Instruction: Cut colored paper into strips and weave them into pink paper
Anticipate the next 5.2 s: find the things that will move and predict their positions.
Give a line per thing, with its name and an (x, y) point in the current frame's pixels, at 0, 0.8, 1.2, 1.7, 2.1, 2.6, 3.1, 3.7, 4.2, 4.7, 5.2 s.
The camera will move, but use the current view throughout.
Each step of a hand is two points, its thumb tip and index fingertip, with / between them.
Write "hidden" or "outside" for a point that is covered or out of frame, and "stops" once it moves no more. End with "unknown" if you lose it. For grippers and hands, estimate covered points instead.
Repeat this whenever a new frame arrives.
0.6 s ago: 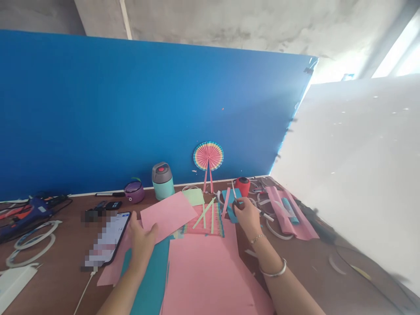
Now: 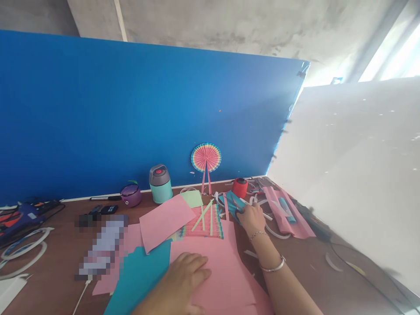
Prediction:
pink paper strip: (226, 207) (224, 204) (217, 216) (193, 252) (193, 246) (194, 241) stops
pink paper sheet: (203, 280) (202, 267) (212, 279) (203, 290) stops
left hand: outside/(214, 275) (198, 300)/(211, 289) (176, 298)/(203, 303) (174, 247)/(183, 244) (181, 236)/(180, 241) (179, 240)/(174, 247) (175, 241)/(174, 248) stops
right hand: (241, 213)/(243, 213) (226, 211)/(226, 215) (219, 217)/(219, 221) (213, 251)/(213, 254) (212, 248)/(212, 251) (212, 240)/(218, 243) (215, 238)/(217, 242) (218, 241)/(221, 243) stops

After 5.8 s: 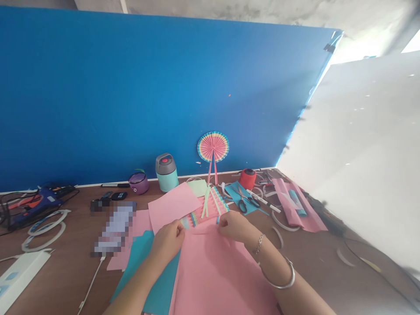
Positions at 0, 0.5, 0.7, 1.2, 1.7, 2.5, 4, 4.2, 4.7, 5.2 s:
right hand: (227, 232)/(227, 234) (226, 231)/(228, 233) (226, 231)/(227, 232) (224, 230)/(227, 234) (224, 231)/(231, 232) (223, 231)/(227, 234) (223, 231)/(227, 233) (223, 231)/(227, 233) (222, 230)/(222, 229) (225, 230)/(235, 225)

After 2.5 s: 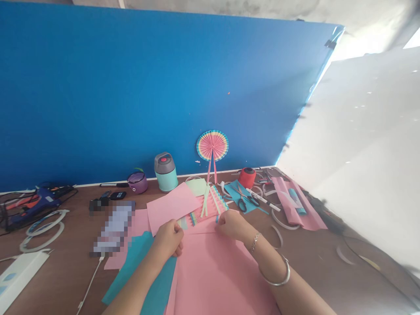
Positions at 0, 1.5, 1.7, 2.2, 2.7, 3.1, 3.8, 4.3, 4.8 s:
left hand: (181, 235)/(181, 233) (180, 234)/(181, 234) (180, 234)/(180, 234) (178, 234)/(182, 234) (179, 231)/(179, 232) (177, 227)/(178, 229) (190, 232)/(191, 234) (192, 232)/(180, 248) (187, 223)/(177, 238)
right hand: (223, 230)/(227, 233) (223, 230)/(227, 232) (223, 230)/(226, 232) (222, 229)/(222, 228) (224, 229)/(235, 224) (220, 227)/(222, 226) (217, 232)/(214, 229) (211, 232)/(213, 235) (219, 218)/(222, 223)

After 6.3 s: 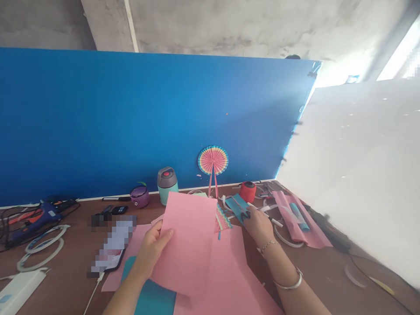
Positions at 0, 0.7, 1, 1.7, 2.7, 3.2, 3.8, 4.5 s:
scissors: (244, 213) (234, 214) (219, 221) (222, 222) (223, 223) (223, 222) (225, 215) (226, 221)
pink paper sheet: (185, 242) (181, 242) (190, 241) (196, 246) (197, 248) (196, 247) (195, 244) (198, 248)
left hand: (176, 228)/(177, 217) (172, 228)/(173, 219) (181, 231)/(182, 224) (187, 236)/(188, 226) (188, 237)/(188, 230) (188, 237)/(189, 228) (188, 238)/(189, 228) (192, 242)/(192, 236)
right hand: (250, 218)/(246, 210) (229, 216)/(228, 216) (212, 226)/(212, 221) (214, 228)/(213, 222) (215, 227)/(214, 223) (214, 226)/(216, 223) (221, 218)/(220, 213) (218, 227)/(217, 224)

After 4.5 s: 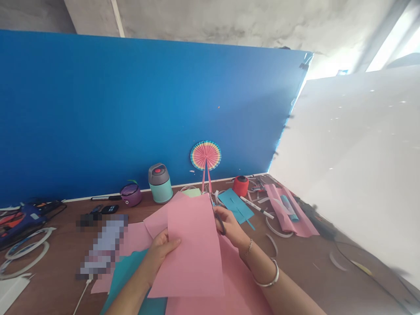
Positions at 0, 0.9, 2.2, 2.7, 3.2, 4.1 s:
scissors: (217, 216) (218, 217) (215, 215) (222, 209) (237, 202) (214, 217)
pink paper strip: (188, 200) (189, 201) (188, 201) (198, 211) (216, 190) (194, 186)
pink paper sheet: (190, 244) (191, 244) (190, 244) (193, 259) (193, 220) (165, 206)
left hand: (183, 238)/(185, 232) (184, 238)/(185, 231) (186, 238)/(185, 230) (186, 244)/(188, 231) (175, 235)/(185, 225) (150, 217)/(149, 214)
right hand: (211, 222)/(209, 219) (210, 221)/(210, 220) (206, 221)/(207, 217) (214, 212)/(215, 210) (227, 202)/(231, 203) (207, 221)/(207, 223)

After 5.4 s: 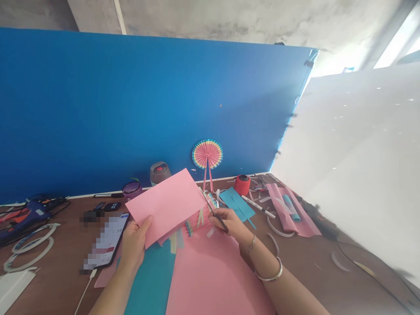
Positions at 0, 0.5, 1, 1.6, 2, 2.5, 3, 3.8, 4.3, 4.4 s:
pink paper strip: (196, 186) (195, 186) (195, 186) (201, 191) (200, 191) (203, 193) (205, 193) (207, 196) stops
pink paper sheet: (167, 206) (167, 206) (167, 206) (171, 208) (171, 208) (174, 210) (175, 210) (177, 212) stops
left hand: (153, 216)/(151, 213) (152, 215)/(150, 213) (152, 216)/(151, 214) (156, 217)/(155, 213) (156, 217)/(155, 214) (159, 218)/(157, 214) (160, 219)/(159, 215) (163, 219)/(162, 215) stops

